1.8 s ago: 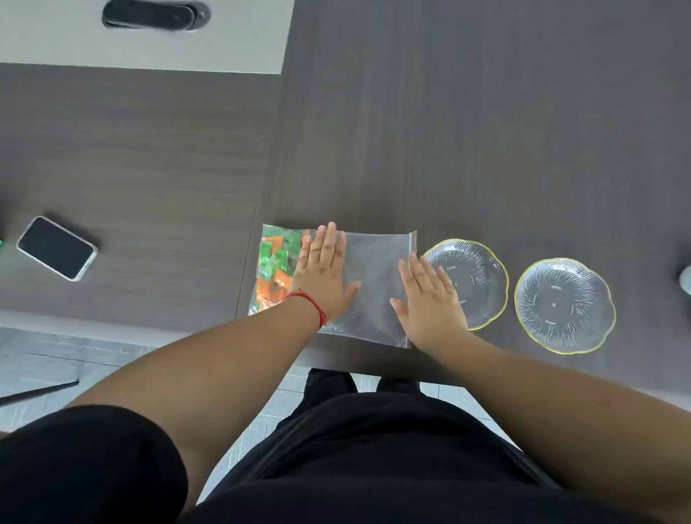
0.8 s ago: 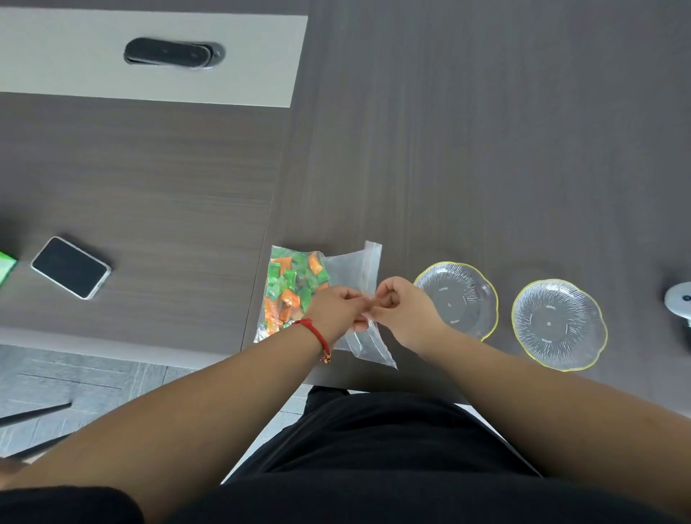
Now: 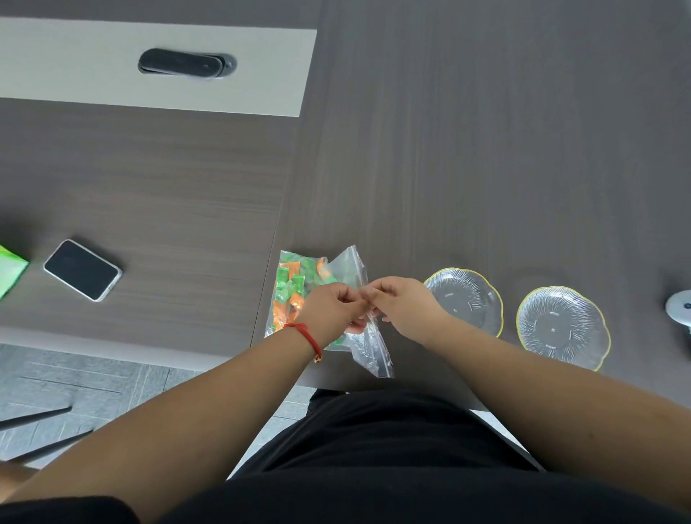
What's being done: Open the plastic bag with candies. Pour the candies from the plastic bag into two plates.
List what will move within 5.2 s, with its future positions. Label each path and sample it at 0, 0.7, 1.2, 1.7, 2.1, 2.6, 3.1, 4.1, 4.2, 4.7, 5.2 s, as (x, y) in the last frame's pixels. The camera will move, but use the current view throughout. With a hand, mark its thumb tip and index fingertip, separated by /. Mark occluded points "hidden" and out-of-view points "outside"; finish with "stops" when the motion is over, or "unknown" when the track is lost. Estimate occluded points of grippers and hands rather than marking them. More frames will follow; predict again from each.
clear plastic zip bag: (326, 306) (334, 296) (326, 292) (329, 254) (375, 244) (418, 290) (426, 293) (427, 282) (430, 281) (436, 280) (430, 274)
green and orange wrapped candies: (296, 291) (315, 315) (306, 309) (317, 301) (339, 279) (370, 294) (402, 290) (427, 289) (433, 288) (441, 287) (445, 284)
left hand: (370, 302)/(362, 309) (318, 275)/(311, 278) (313, 236)/(305, 247) (333, 333)/(301, 253) (296, 295)/(300, 292) (283, 291)/(309, 279) (321, 254)/(341, 251) (362, 230)/(351, 241) (369, 229)/(358, 242) (370, 229)/(366, 242) (356, 223)/(351, 234)
right hand: (365, 288)/(360, 301) (423, 279)/(421, 280) (370, 301)/(363, 295) (315, 212)/(306, 236) (407, 177)/(384, 189) (507, 288)/(500, 293) (503, 314)/(500, 318) (508, 295)/(504, 299) (506, 293)/(505, 297) (512, 294)/(511, 298) (507, 289)/(502, 292)

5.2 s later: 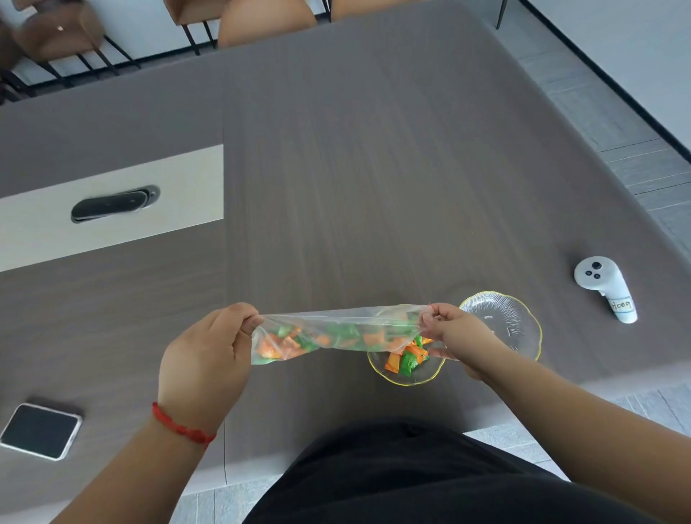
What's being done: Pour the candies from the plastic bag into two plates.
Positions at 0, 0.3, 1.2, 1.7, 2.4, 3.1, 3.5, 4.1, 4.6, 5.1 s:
clear plastic zip bag: (339, 332) (340, 326) (330, 339) (371, 335) (471, 300) (490, 294) (504, 287) (543, 285) (509, 284) (502, 268)
green and orange wrapped candies: (343, 340) (343, 335) (369, 345) (390, 346) (422, 335) (408, 342) stops
left hand: (247, 318)/(254, 324) (245, 316)/(253, 318) (229, 325)/(240, 337) (263, 325)/(273, 333) (466, 238)/(451, 250) (566, 219)/(544, 222) (644, 188)/(614, 193) outside/(683, 184) (599, 205)/(642, 175) (629, 149)/(604, 132)
right hand: (421, 317)/(417, 321) (423, 313)/(421, 319) (422, 330)/(419, 333) (464, 310)/(454, 316) (579, 321)/(571, 323) (585, 328)/(577, 327) (583, 321)/(582, 322) (595, 322)/(587, 323) (568, 313)/(553, 313) (575, 300)/(573, 297)

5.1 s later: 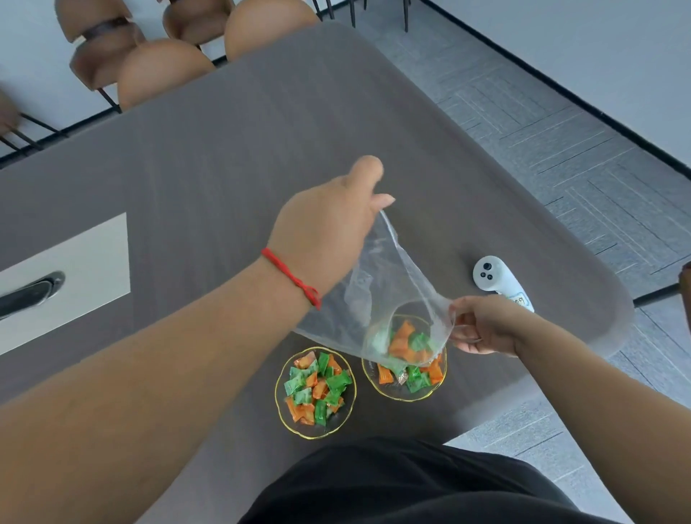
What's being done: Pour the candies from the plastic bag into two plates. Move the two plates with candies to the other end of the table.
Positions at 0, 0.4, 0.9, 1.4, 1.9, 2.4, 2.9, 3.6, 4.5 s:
clear plastic zip bag: (376, 300) (327, 245) (314, 261) (318, 294) (321, 294) (321, 294) (321, 294) (321, 294) hidden
gold-rimmed glass plate: (315, 392) (315, 392) (315, 392) (315, 392) (316, 391) (261, 401) (113, 377) (45, 311) (75, 271)
gold-rimmed glass plate: (404, 357) (404, 357) (404, 357) (404, 357) (403, 359) (347, 354) (196, 333) (104, 271) (124, 241)
green and orange wrapped candies: (316, 388) (316, 388) (316, 388) (316, 388) (317, 387) (261, 398) (112, 375) (44, 311) (74, 271)
left hand: (390, 194)/(371, 178) (238, 200)/(235, 204) (239, 313)/(243, 319) (268, 359)/(275, 354) (283, 394)/(286, 403) (225, 418)/(230, 419) (83, 402)/(86, 400) (30, 339)/(28, 335) (65, 290)/(69, 293)
right hand: (453, 317)/(448, 316) (415, 222)/(409, 228) (385, 260)/(383, 261) (384, 294)/(383, 292) (409, 318)/(413, 323) (361, 313)/(366, 322) (224, 294)/(222, 305) (142, 247)/(139, 257) (156, 235)/(159, 238)

